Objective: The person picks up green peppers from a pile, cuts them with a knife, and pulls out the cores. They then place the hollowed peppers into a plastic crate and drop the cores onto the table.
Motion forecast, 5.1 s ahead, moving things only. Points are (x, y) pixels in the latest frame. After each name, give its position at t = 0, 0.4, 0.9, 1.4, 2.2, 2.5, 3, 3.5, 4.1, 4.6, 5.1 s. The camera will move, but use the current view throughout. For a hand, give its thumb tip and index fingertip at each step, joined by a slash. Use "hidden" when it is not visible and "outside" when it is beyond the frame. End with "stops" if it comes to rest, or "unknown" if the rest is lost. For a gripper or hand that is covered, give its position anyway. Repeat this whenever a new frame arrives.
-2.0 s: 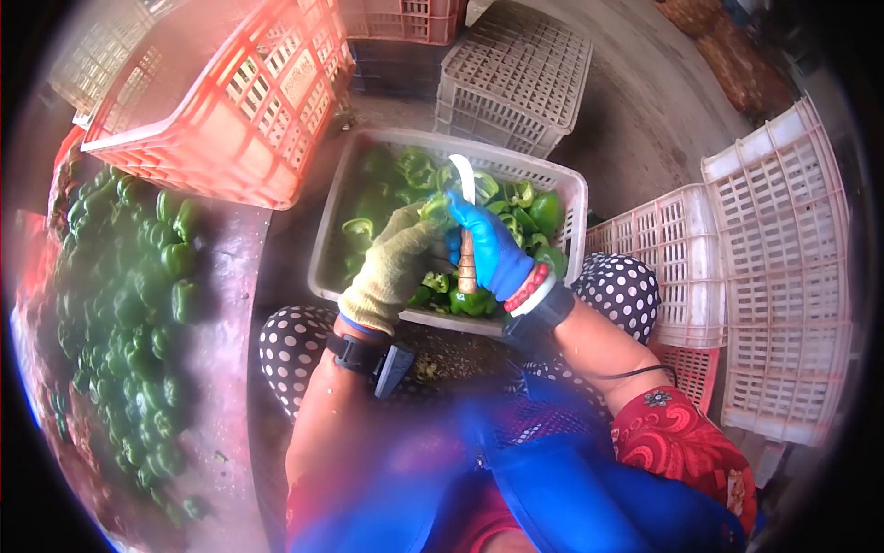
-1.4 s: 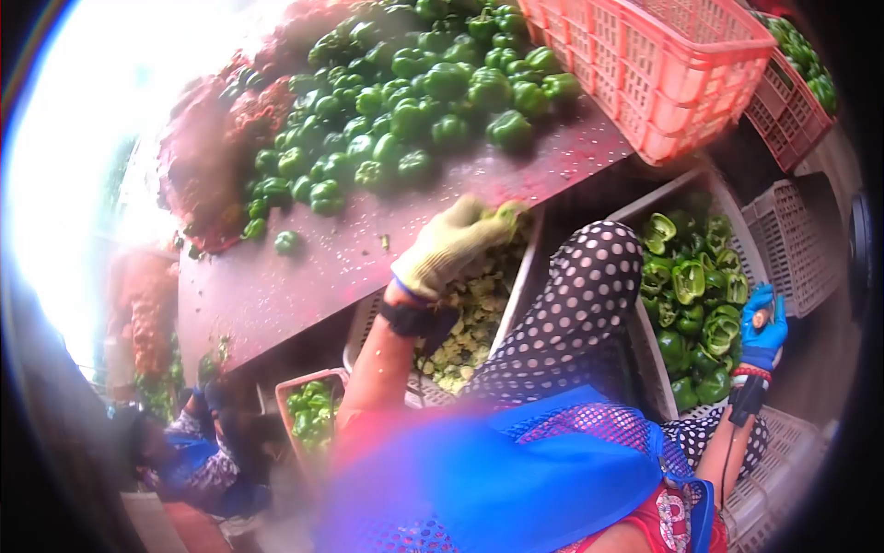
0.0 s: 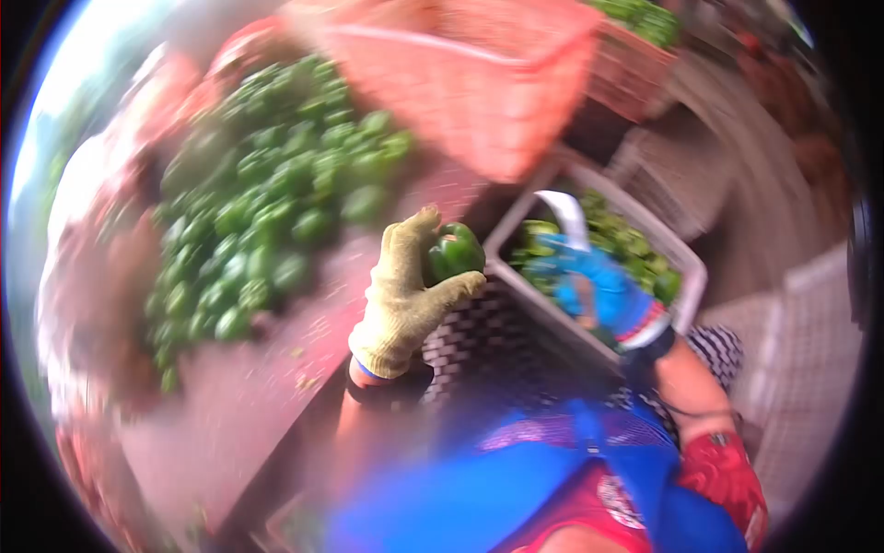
curved knife with wooden handle: (577, 249) (670, 229) (656, 239) (639, 250) (637, 249) (641, 255) (656, 247) (644, 248) (636, 252) (645, 252) (646, 254)
green bell pepper: (454, 254) (640, 223) (613, 211) (622, 215) (633, 226) (632, 228) (628, 220) (633, 232) stops
left hand: (472, 286)/(436, 222) (644, 227)/(635, 220) (606, 208)/(614, 211) (623, 219)/(617, 213) (633, 232)/(629, 228) (629, 230)/(629, 228) (624, 217)/(626, 218) (635, 229)/(631, 234) (635, 226)/(625, 226) (634, 224)/(633, 228) (632, 216)/(635, 220)
right hand: (573, 264)/(551, 253) (648, 246)/(640, 208) (638, 234)/(641, 216) (635, 252)/(642, 212) (638, 255)/(644, 204) (640, 256)/(644, 211) (649, 254)/(650, 215) (640, 256)/(644, 209) (633, 257)/(633, 215) (643, 257)/(644, 215) (646, 258)/(644, 222)

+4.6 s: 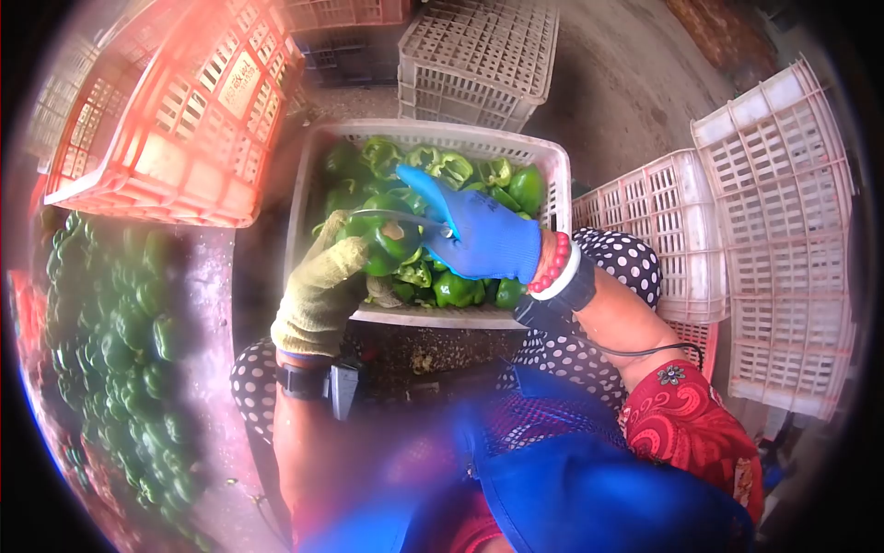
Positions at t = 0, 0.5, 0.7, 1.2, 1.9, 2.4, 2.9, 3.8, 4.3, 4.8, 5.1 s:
curved knife with wooden handle: (434, 225) (437, 226) (437, 222) (438, 226) (429, 235) (430, 238) (425, 256) (427, 237) (395, 291) (346, 335) (423, 243)
green bell pepper: (383, 235) (374, 230) (377, 234) (379, 235) (388, 241) (383, 235) (380, 234) (369, 224) (270, 263) (326, 228) (366, 244)
left hand: (363, 238)/(386, 218) (349, 233)/(382, 207) (348, 235)/(377, 213) (348, 233)/(375, 216) (362, 236)/(381, 219) (355, 230)/(376, 216) (361, 225)/(375, 206) (375, 236)/(352, 196) (242, 283)/(266, 234) (296, 243)/(325, 200) (380, 266)/(361, 208)
right hand: (434, 235)/(408, 173) (439, 234)/(415, 180) (438, 233)/(413, 179) (434, 236)/(412, 185) (402, 247)/(397, 194) (401, 251)/(387, 234) (401, 279)/(419, 303) (402, 238)/(394, 245) (359, 334)/(343, 297) (317, 364)/(285, 291) (437, 258)/(431, 163)

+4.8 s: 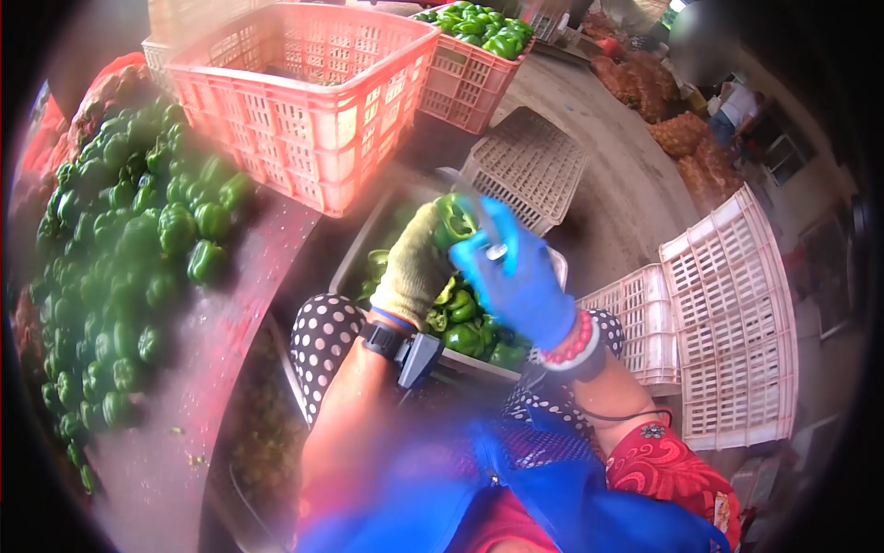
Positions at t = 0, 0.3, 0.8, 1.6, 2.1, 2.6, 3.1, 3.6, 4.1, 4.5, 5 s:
curved knife with wooden handle: (495, 246) (499, 254) (495, 261) (506, 250) (513, 243) (520, 249) hidden hidden hidden hidden (500, 247)
green bell pepper: (453, 221) (473, 239) (480, 244) (488, 248) (492, 251) (506, 244) hidden hidden hidden hidden hidden
left hand: (437, 218)/(454, 208) (486, 247)/(470, 223) (498, 258)/(471, 235) (491, 263)/(491, 252) (489, 257)/(482, 254) (465, 231)/(471, 226) (487, 263)/(480, 260) (464, 272)/(464, 271) (485, 260)/(484, 259) (464, 227)/(468, 230) (455, 217)/(457, 208)
right hand: (463, 263)/(469, 217) (503, 266)/(519, 211) (499, 276)/(521, 220) (493, 275)/(489, 231) (487, 260)/(476, 245) (515, 227)/(501, 231) (479, 254)/(475, 250) (473, 259)/(474, 263) (486, 247)/(493, 242) (476, 251)/(463, 252) (499, 241)/(480, 237)

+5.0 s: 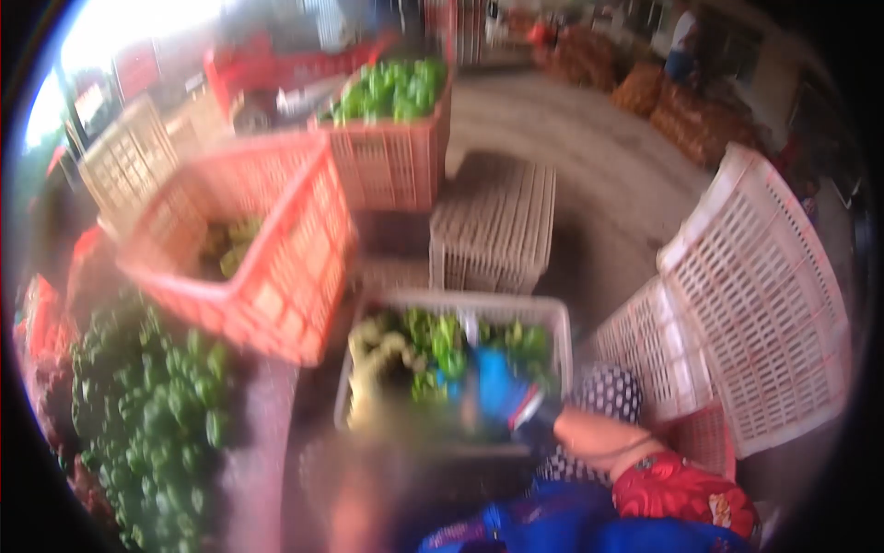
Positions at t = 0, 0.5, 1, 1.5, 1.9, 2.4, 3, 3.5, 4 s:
curved knife with wooden handle: (471, 348) (481, 345) (469, 352) (485, 354) (486, 351) (515, 293) (529, 332) (585, 254) (622, 257)
green bell pepper: hidden (453, 345) (442, 355) (449, 351) (462, 368) (493, 319) hidden hidden hidden
left hand: (403, 352)/(403, 340) (451, 361)/(431, 337) (443, 360)/(440, 365) (434, 366)/(440, 375) (469, 396)/(476, 406) (469, 393)/(468, 404) (271, 488)/(277, 500) (296, 525)/(294, 529) (406, 472)/(392, 463)
right hand: (467, 343)/(447, 345) (460, 346)/(459, 337) (441, 364)/(440, 338) (462, 351)/(453, 348) (474, 355)/(470, 336) (505, 308)/(503, 301) (520, 304)/(521, 311) (565, 217)/(568, 230) (612, 202)/(593, 213)

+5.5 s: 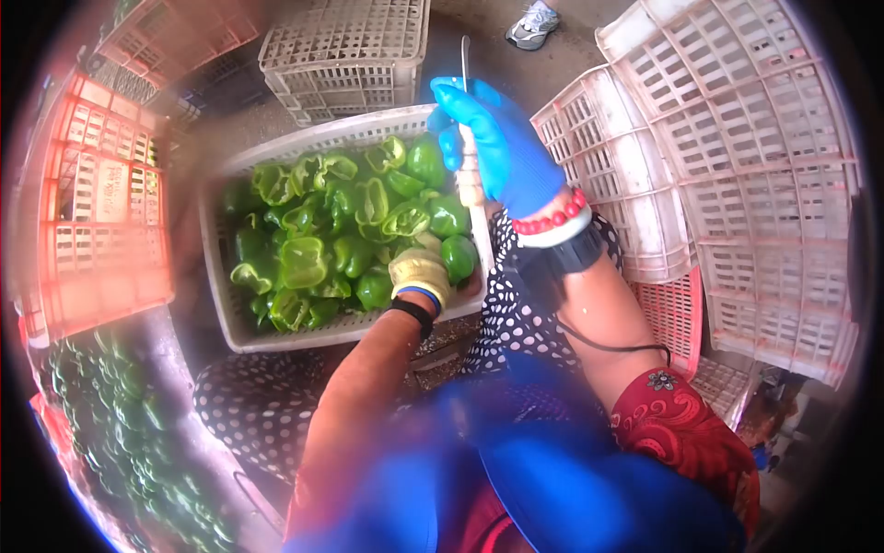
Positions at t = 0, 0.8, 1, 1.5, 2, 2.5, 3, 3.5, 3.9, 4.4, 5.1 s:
curved knife with wooden handle: (467, 127) (472, 139) (472, 138) (453, 144) (450, 147) (459, 136) (468, 128) (448, 125) (421, 133) (385, 164) (386, 172)
left hand: (464, 284)/(425, 238) (471, 290)/(464, 251) (471, 279)/(463, 270) (463, 271)/(459, 267) (468, 271)/(454, 243) (465, 273)/(464, 268) (414, 210)/(394, 201) (407, 218)/(396, 190) (436, 262)/(413, 226) (327, 265)/(303, 249) (356, 288)/(301, 263)
right hand: (445, 91)/(433, 99) (449, 107)/(436, 113) (450, 111)/(434, 108) (426, 123)/(413, 117) (420, 127)/(411, 122) (430, 119)/(418, 110) (445, 107)/(432, 101) (421, 111)/(414, 106) (393, 126)/(393, 126) (349, 161)/(358, 163) (351, 178)/(363, 177)

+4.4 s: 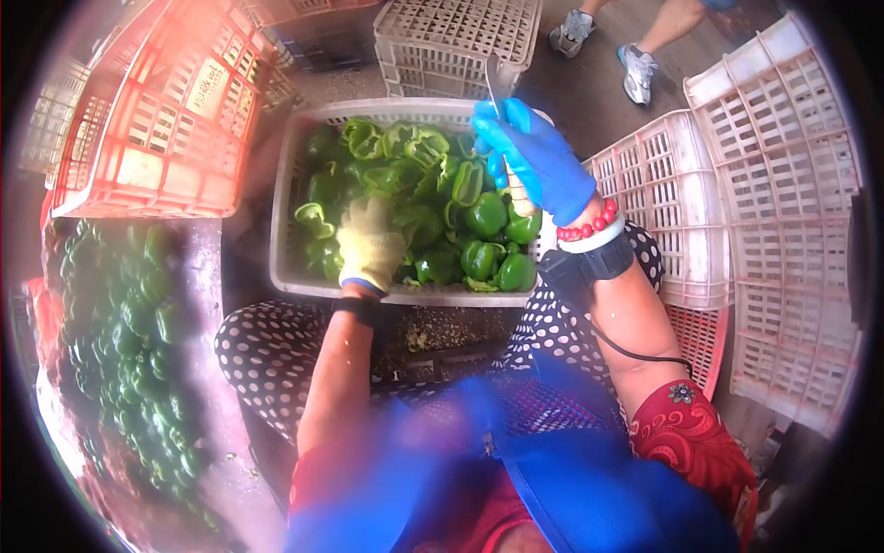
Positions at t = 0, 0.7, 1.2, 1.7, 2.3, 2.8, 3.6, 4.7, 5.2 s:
curved knife with wooden handle: (506, 135) (506, 142) (487, 133) (472, 123) (487, 121) (494, 131) (436, 202) (446, 187) (361, 163)
green bell pepper: (167, 322) (167, 322) (167, 322) (167, 322) (167, 322) (167, 322) (167, 322) (164, 319) (293, 179)
left hand: (403, 224)/(384, 202) (423, 254)/(374, 218) (421, 257)/(379, 208) (450, 229)/(431, 179) (398, 165)/(391, 161) (430, 242)/(417, 208) (425, 237)/(418, 237) (180, 315)/(155, 316) (287, 226)/(279, 141)
right hand: (479, 121)/(480, 129) (476, 137)/(481, 142) (462, 139)/(467, 139) (449, 132)/(455, 134) (462, 129)/(472, 130) (469, 138)/(468, 127) (425, 216)/(428, 195) (423, 162)/(414, 170) (327, 180)/(322, 146)

